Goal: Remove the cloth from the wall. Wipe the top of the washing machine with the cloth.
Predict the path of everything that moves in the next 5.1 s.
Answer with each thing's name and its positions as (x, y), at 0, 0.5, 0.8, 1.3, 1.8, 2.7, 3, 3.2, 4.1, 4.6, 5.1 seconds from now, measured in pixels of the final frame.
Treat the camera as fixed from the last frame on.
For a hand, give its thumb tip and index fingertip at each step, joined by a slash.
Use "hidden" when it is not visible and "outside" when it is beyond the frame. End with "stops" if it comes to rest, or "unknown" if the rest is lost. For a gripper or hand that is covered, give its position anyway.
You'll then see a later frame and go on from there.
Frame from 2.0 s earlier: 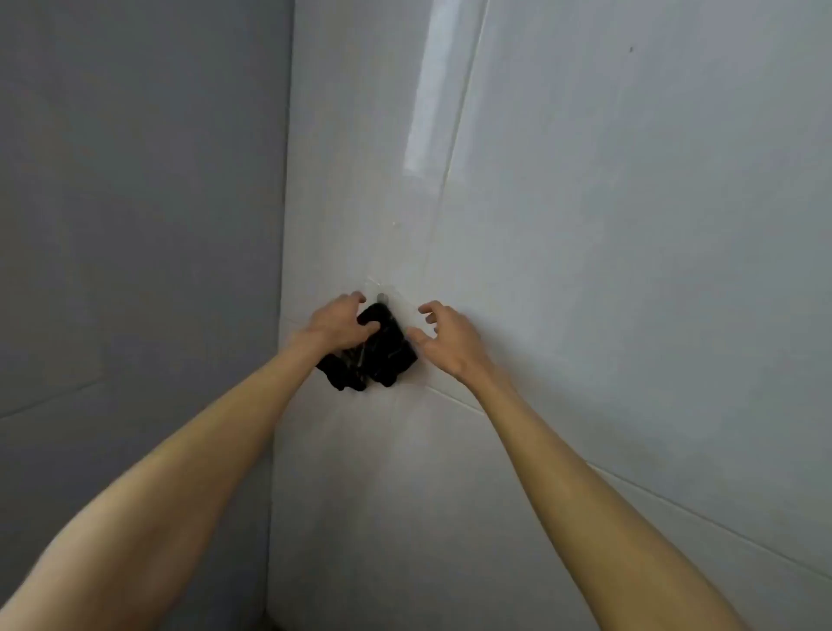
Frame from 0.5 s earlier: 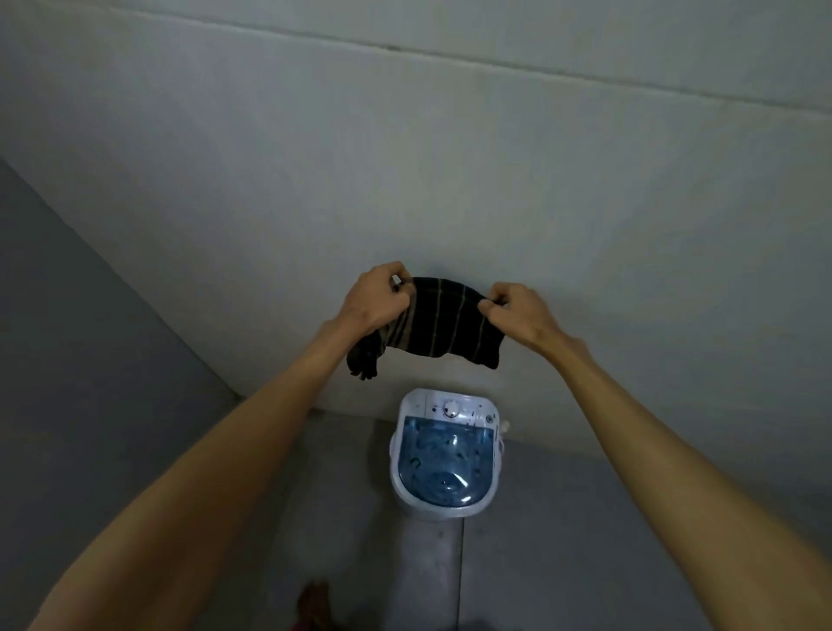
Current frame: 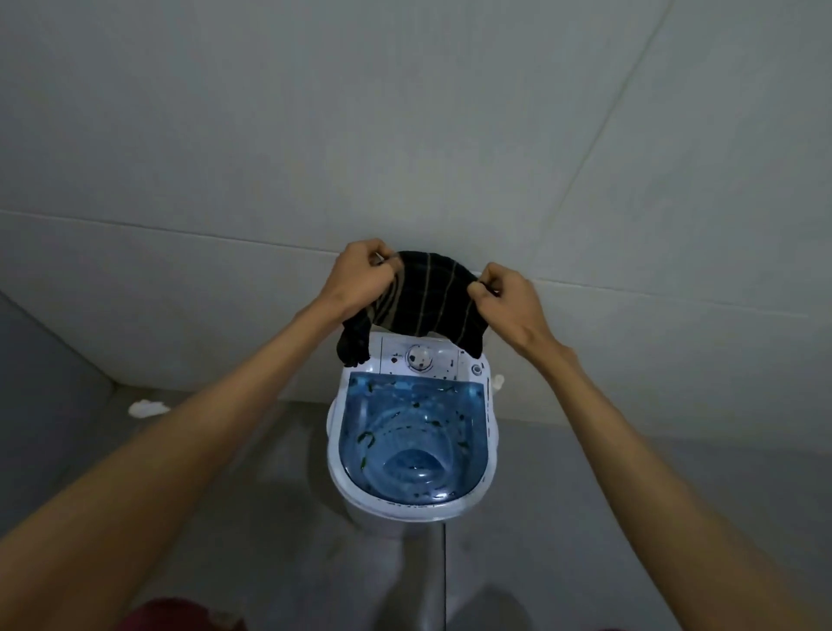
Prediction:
dark striped cloth: (421, 297) (426, 376) (433, 420) (445, 472) (436, 505) (418, 467) (418, 487) (410, 487) (370, 474) (381, 452) (360, 428)
left hand: (396, 262)/(398, 268) (391, 332)/(391, 332) (402, 367)/(399, 367) (448, 414)/(453, 410) (411, 478)/(456, 452) (386, 433)/(403, 416) (381, 455)/(380, 437) (355, 473)/(332, 421) (331, 487)/(323, 437) (407, 460)/(396, 419) (374, 434)/(356, 397)
right hand: (475, 287)/(482, 300) (492, 355)/(498, 366) (507, 397)/(503, 405) (473, 454)/(457, 445) (491, 477)/(504, 411) (438, 444)/(440, 423) (429, 455)/(444, 416) (408, 470)/(441, 423) (371, 456)/(386, 416) (442, 462)/(450, 426) (440, 463)/(448, 427)

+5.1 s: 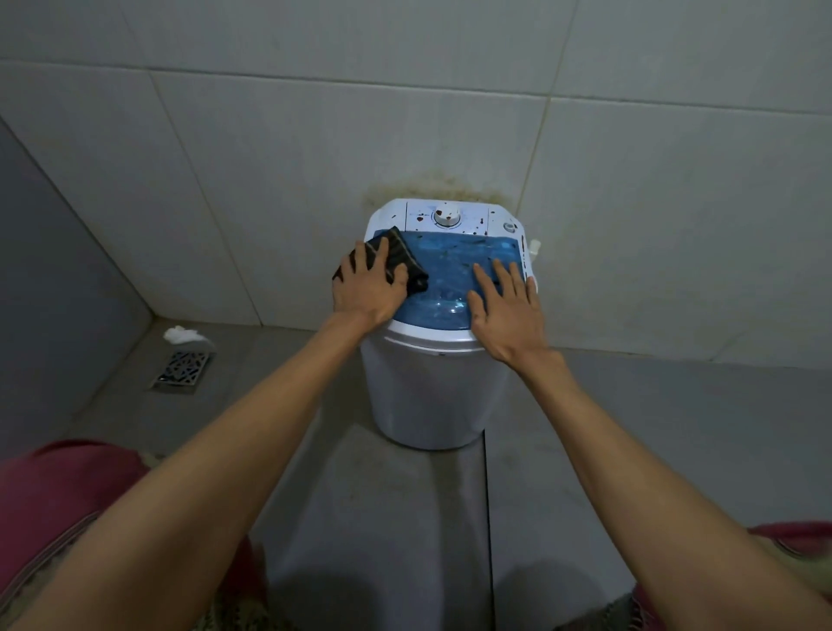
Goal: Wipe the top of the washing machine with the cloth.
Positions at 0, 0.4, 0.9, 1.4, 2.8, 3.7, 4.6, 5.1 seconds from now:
dark striped cloth: (386, 265) (413, 320) (380, 255) (400, 216) (383, 252) (434, 323) (506, 285) (505, 249)
left hand: (400, 267)/(381, 241) (443, 335)/(428, 299) (388, 254)/(367, 233) (410, 218)/(398, 192) (394, 253)/(370, 233) (403, 265)/(386, 242) (416, 290)/(374, 270) (417, 294)/(375, 242)
right hand: (474, 292)/(481, 263) (475, 292)/(483, 264) (476, 293)/(483, 264) (472, 293)/(480, 263) (473, 293)/(481, 264) (435, 290)/(449, 256) (489, 270)/(528, 258) (491, 233)/(524, 225)

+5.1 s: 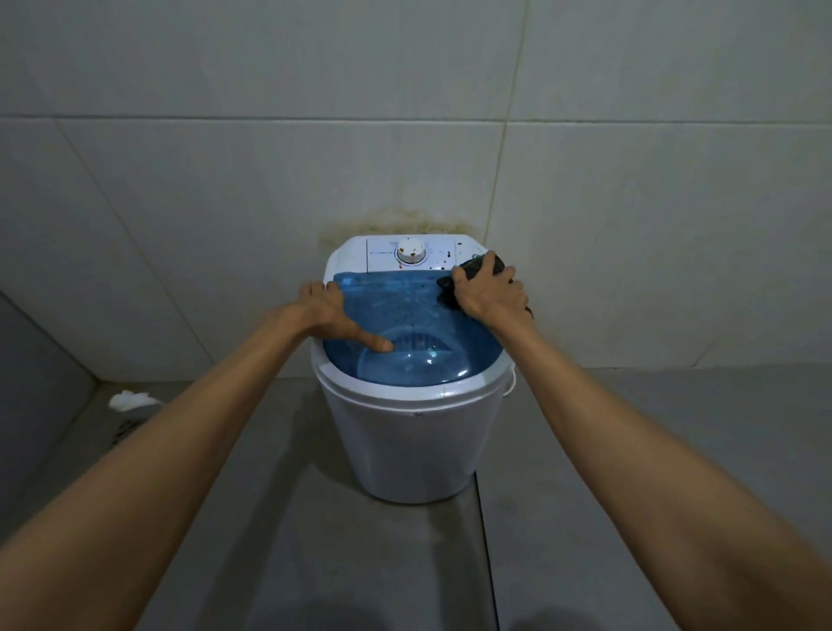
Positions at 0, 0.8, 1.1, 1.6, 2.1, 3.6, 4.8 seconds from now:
dark striped cloth: (477, 282) (445, 304) (450, 302) (456, 253) (469, 269) (439, 283) (428, 280)
right hand: (460, 268)/(494, 255) (401, 298)/(422, 259) (412, 295)/(432, 260) (440, 240)/(466, 236) (452, 257)/(493, 247) (408, 265)/(418, 266) (389, 271)/(435, 251)

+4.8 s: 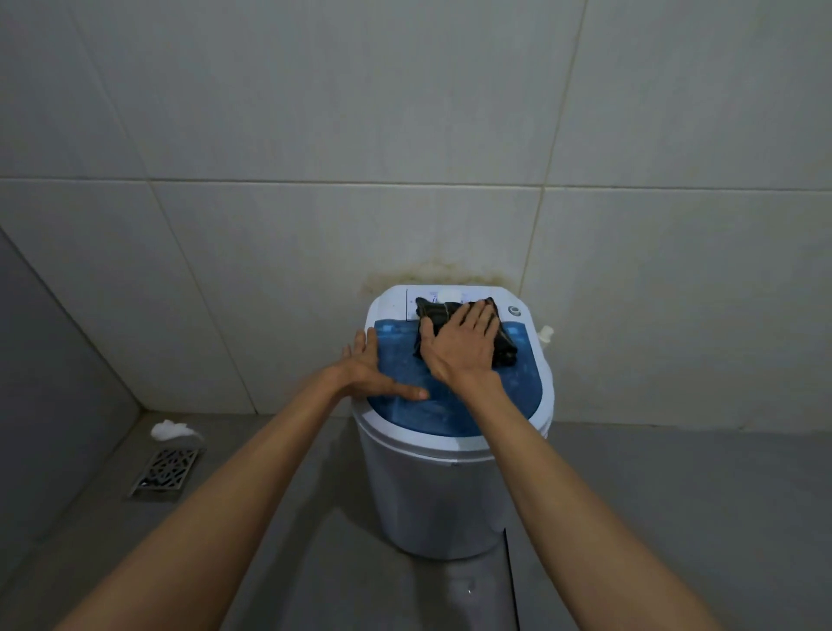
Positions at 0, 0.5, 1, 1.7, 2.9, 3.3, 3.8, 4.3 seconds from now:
dark striped cloth: (464, 330) (430, 342) (403, 306) (408, 351) (382, 381) (470, 373) (504, 394) (501, 322)
left hand: (423, 396)/(370, 327) (421, 394)/(369, 329) (421, 395)/(365, 328) (461, 352)/(440, 316) (417, 373)/(370, 344) (526, 383)/(493, 334) (410, 366)/(379, 344) (409, 369)/(377, 356)
right hand: (428, 320)/(472, 303) (405, 338)/(406, 310) (373, 304)/(391, 280) (484, 337)/(491, 310) (492, 321)/(496, 315) (534, 287)/(515, 301) (458, 381)/(474, 338) (496, 304)/(525, 301)

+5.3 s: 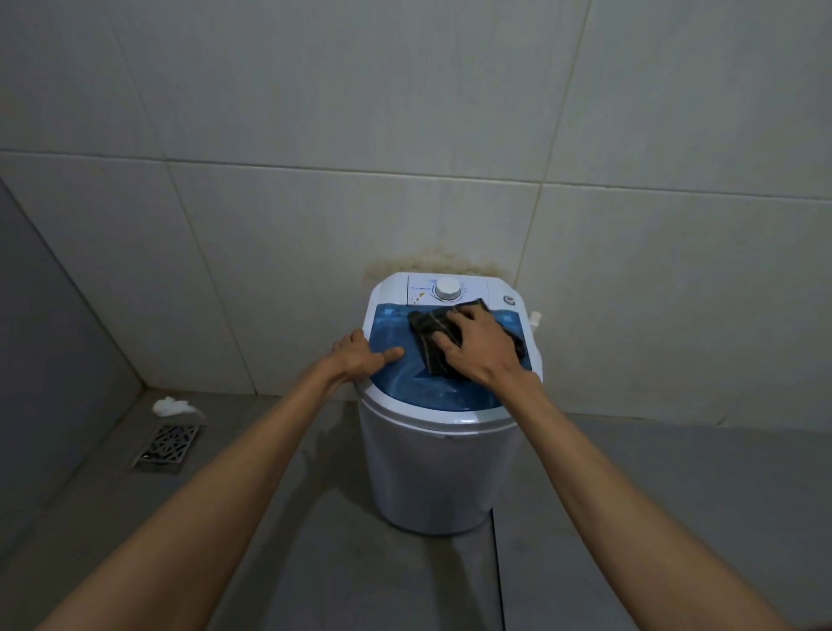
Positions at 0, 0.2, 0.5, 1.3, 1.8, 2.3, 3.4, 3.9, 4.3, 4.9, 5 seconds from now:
dark striped cloth: (459, 337) (441, 331) (436, 330) (396, 293) (419, 326) (483, 297) (487, 288) (502, 342) (454, 361) (416, 359) (408, 346)
left hand: (409, 347)/(374, 341) (412, 344)/(372, 340) (409, 345)/(371, 340) (403, 346)/(378, 333) (402, 350)/(359, 335) (411, 346)/(371, 336) (399, 352)/(377, 340) (413, 349)/(371, 337) (394, 296)/(370, 293) (464, 360)/(430, 321) (456, 344)/(414, 309)
right hand: (438, 330)/(452, 314) (424, 321)/(429, 303) (422, 320)/(426, 312) (376, 284)/(383, 277) (408, 320)/(416, 300) (499, 283)/(511, 274) (486, 288)/(504, 271) (490, 341)/(518, 320) (428, 361)/(446, 328) (494, 340)/(509, 321) (491, 342)/(508, 321)

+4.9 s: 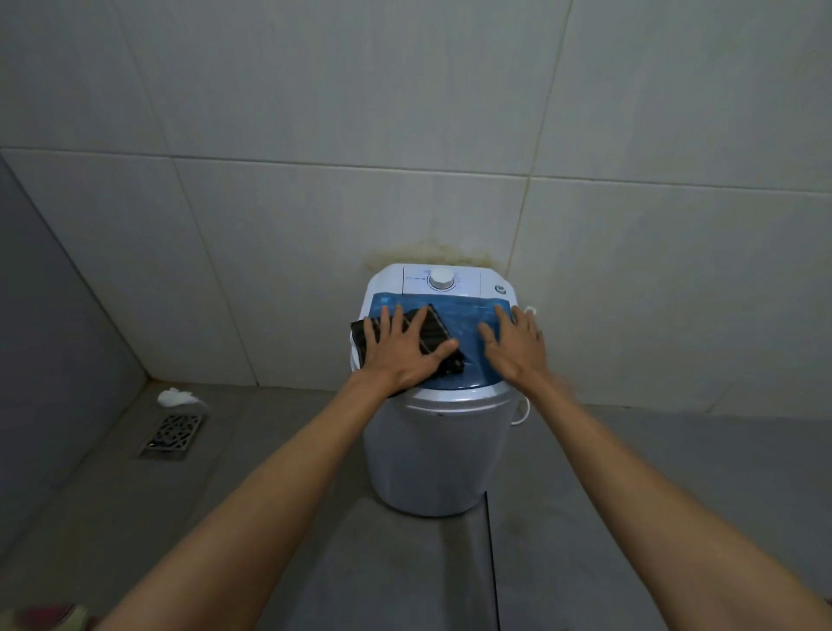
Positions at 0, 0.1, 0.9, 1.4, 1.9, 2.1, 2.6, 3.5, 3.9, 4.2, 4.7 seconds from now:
dark striped cloth: (410, 343) (402, 331) (394, 297) (391, 366) (407, 369) (432, 379) (370, 376) (494, 381) (486, 378) (486, 321) (471, 334)
left hand: (454, 343)/(423, 308) (447, 329)/(408, 298) (405, 288)/(385, 276) (420, 346)/(410, 339) (440, 341)/(419, 351) (471, 345)/(452, 358) (398, 353)/(390, 341) (532, 349)/(522, 348) (407, 345)/(378, 314) (402, 343)/(369, 315) (405, 346)/(371, 315)
right hand: (484, 325)/(498, 308) (481, 327)/(497, 309) (481, 327)/(495, 307) (498, 328)/(498, 348) (514, 352)/(508, 329) (514, 353)/(504, 330) (520, 344)/(508, 329) (544, 318)/(544, 304) (456, 365)/(461, 329) (477, 306)/(494, 290) (455, 320)/(460, 300)

